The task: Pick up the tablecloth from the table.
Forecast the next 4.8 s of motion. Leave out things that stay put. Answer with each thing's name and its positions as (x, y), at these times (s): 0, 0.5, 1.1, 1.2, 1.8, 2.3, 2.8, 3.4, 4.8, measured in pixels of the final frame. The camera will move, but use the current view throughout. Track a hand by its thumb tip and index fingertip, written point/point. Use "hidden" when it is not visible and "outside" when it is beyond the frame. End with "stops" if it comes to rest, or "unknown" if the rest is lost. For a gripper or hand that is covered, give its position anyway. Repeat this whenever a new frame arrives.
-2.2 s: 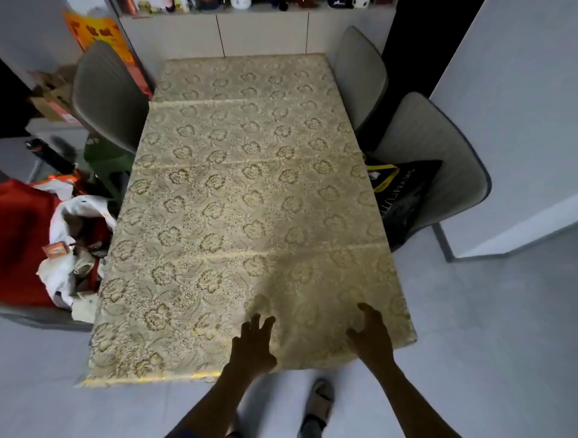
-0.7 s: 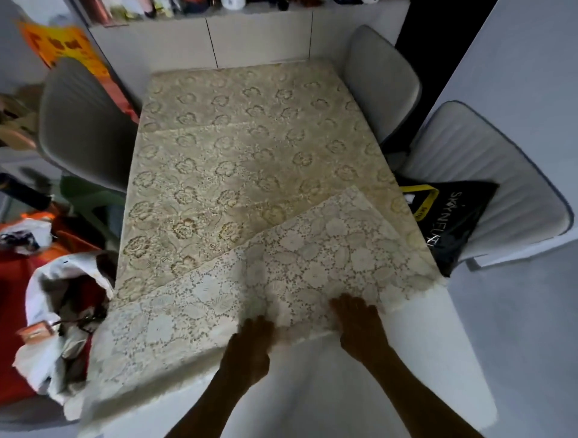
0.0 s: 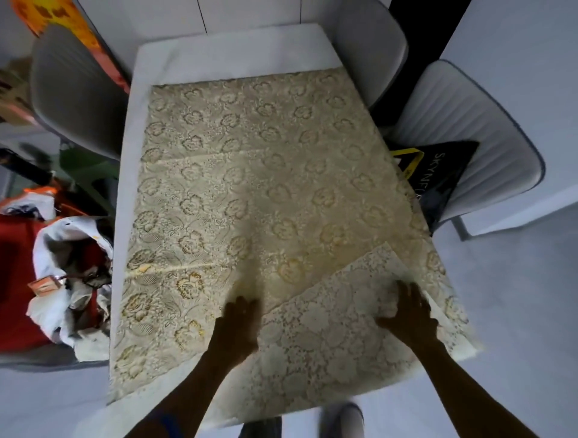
gold and cream lace tablecloth: (266, 235) (272, 232) (268, 218) (269, 220) (254, 239) (252, 215) (261, 208) (264, 187) (276, 394)
left hand: (255, 343)/(256, 298) (247, 307)/(250, 300) (276, 375)/(278, 337) (266, 386)/(274, 353) (271, 356)/(271, 358) (276, 224)/(277, 203) (284, 216)/(277, 199) (316, 190)/(314, 180) outside
right hand: (374, 315)/(399, 278) (390, 285)/(406, 288) (380, 356)/(373, 321) (394, 352)/(389, 329) (377, 326)/(373, 310) (364, 248)/(367, 228) (368, 223)/(386, 209) (393, 203)/(407, 187) (448, 437)/(445, 412)

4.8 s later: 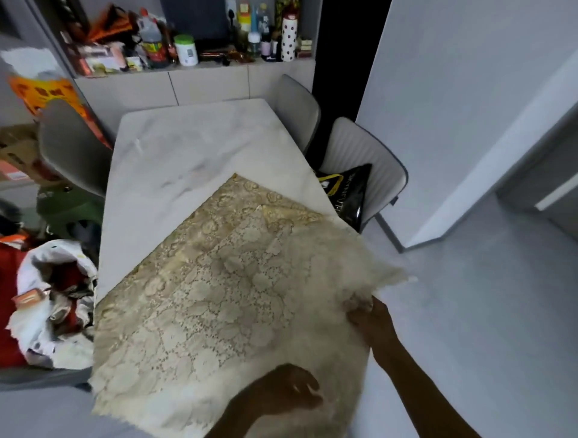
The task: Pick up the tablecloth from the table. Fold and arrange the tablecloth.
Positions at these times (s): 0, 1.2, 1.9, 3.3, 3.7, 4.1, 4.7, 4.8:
gold and cream lace tablecloth: (239, 312) outside outside outside outside outside outside outside
left hand: (311, 382)/(310, 366) outside outside outside outside outside outside/(453, 434) outside/(455, 426)
right hand: (347, 313)/(345, 300) outside outside outside outside (553, 437)/outside outside outside

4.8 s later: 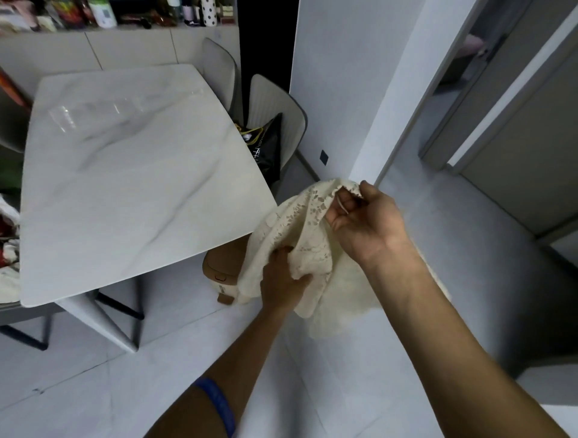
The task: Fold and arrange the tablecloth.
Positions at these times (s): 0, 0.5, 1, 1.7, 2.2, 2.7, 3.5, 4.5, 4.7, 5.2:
gold and cream lace tablecloth: (318, 253) (340, 277) (310, 293) (318, 273) (333, 281) (336, 290) (330, 294) (342, 297) (352, 306) (357, 314)
left hand: (314, 276)/(289, 253) (343, 228)/(338, 232) (323, 246)/(314, 221) (299, 270)/(296, 267) (344, 294)/(323, 281) (332, 276)/(312, 269) (317, 255)/(314, 260) (335, 274)/(313, 264) (336, 270)/(324, 264) (300, 274)/(301, 272)
right hand: (354, 182)/(345, 183) (314, 285)/(348, 258) (327, 248)/(322, 245) (361, 230)/(352, 239) (374, 219)/(354, 230) (383, 231)/(357, 239) (343, 279)/(350, 253) (339, 248)/(359, 255) (349, 253)/(373, 257) (380, 265)/(402, 271)

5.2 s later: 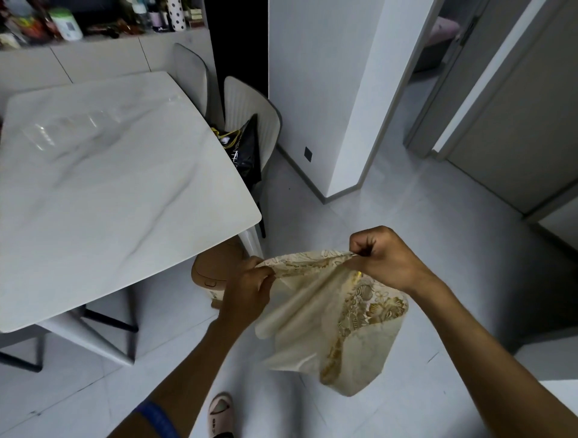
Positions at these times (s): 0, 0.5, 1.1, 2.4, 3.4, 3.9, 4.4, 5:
gold and cream lace tablecloth: (327, 312) (306, 310) (275, 306) (314, 296) (260, 307) (267, 310) (274, 305) (274, 306)
left hand: (271, 276)/(273, 274) (282, 267)/(277, 268) (258, 273)/(249, 272) (292, 289)/(290, 275) (252, 283)/(262, 282) (229, 279)/(238, 263) (249, 279)/(252, 268) (239, 277)/(242, 273)
right hand: (345, 261)/(363, 266) (323, 289)/(312, 265) (285, 269)/(287, 272) (298, 266)/(337, 277) (267, 290)/(257, 262) (259, 274)/(270, 268) (293, 274)/(292, 258) (346, 274)/(340, 269)

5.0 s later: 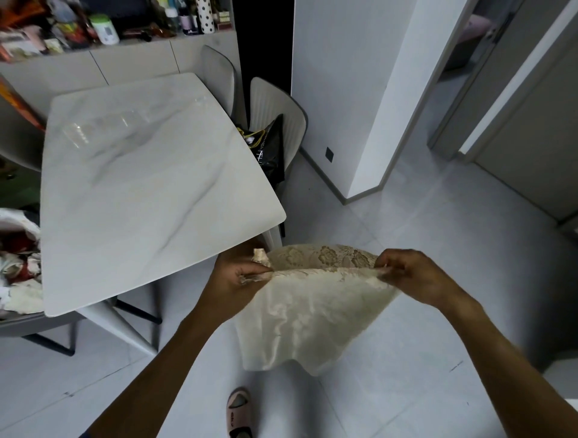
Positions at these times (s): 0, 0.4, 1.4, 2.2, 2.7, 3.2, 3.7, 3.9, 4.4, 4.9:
gold and cream lace tablecloth: (307, 305) (274, 324) (295, 326) (296, 315) (300, 281) (283, 250) (281, 251) (278, 261) (250, 280) (245, 309)
left hand: (274, 275)/(276, 271) (281, 284)/(278, 278) (285, 280)/(286, 284) (296, 273)/(292, 250) (277, 217)/(275, 217) (242, 146)/(244, 147) (200, 140)/(195, 139) (195, 148)/(193, 148) (160, 150)/(156, 153) (162, 208)/(162, 206)
right hand: (378, 277)/(373, 271) (301, 282)/(300, 289) (285, 268)/(291, 275) (297, 264)/(304, 254) (331, 283)/(333, 279) (367, 307)/(359, 308) (372, 346)/(378, 343) (373, 370)/(376, 367) (359, 375)/(359, 369) (306, 414)/(312, 399)

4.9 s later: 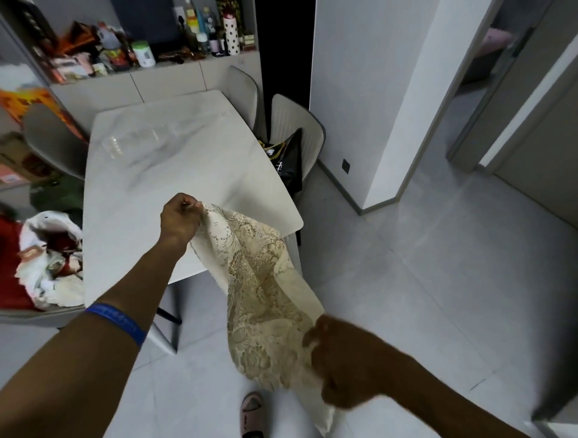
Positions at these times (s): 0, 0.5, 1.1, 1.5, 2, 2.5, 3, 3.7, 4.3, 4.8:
gold and cream lace tablecloth: (266, 303) (268, 302) (273, 279) (291, 282) (301, 270) (313, 266) (316, 286) (330, 323) (308, 306) (294, 279)
left hand: (195, 211)/(196, 210) (163, 216)/(157, 212) (164, 203)/(164, 201) (160, 225)/(155, 225) (166, 218)/(172, 218) (185, 210)/(189, 213) (250, 241)/(248, 239) (333, 295)/(336, 291) (310, 272)/(315, 272) (275, 247)/(280, 246)
right hand: (320, 399)/(326, 388) (394, 361)/(390, 356) (407, 298)/(416, 309) (441, 261)/(431, 256) (443, 257)/(441, 254) (453, 237)/(454, 238) (393, 253)/(396, 257) (321, 299)/(311, 289) (327, 322)/(328, 292) (301, 274)/(302, 255)

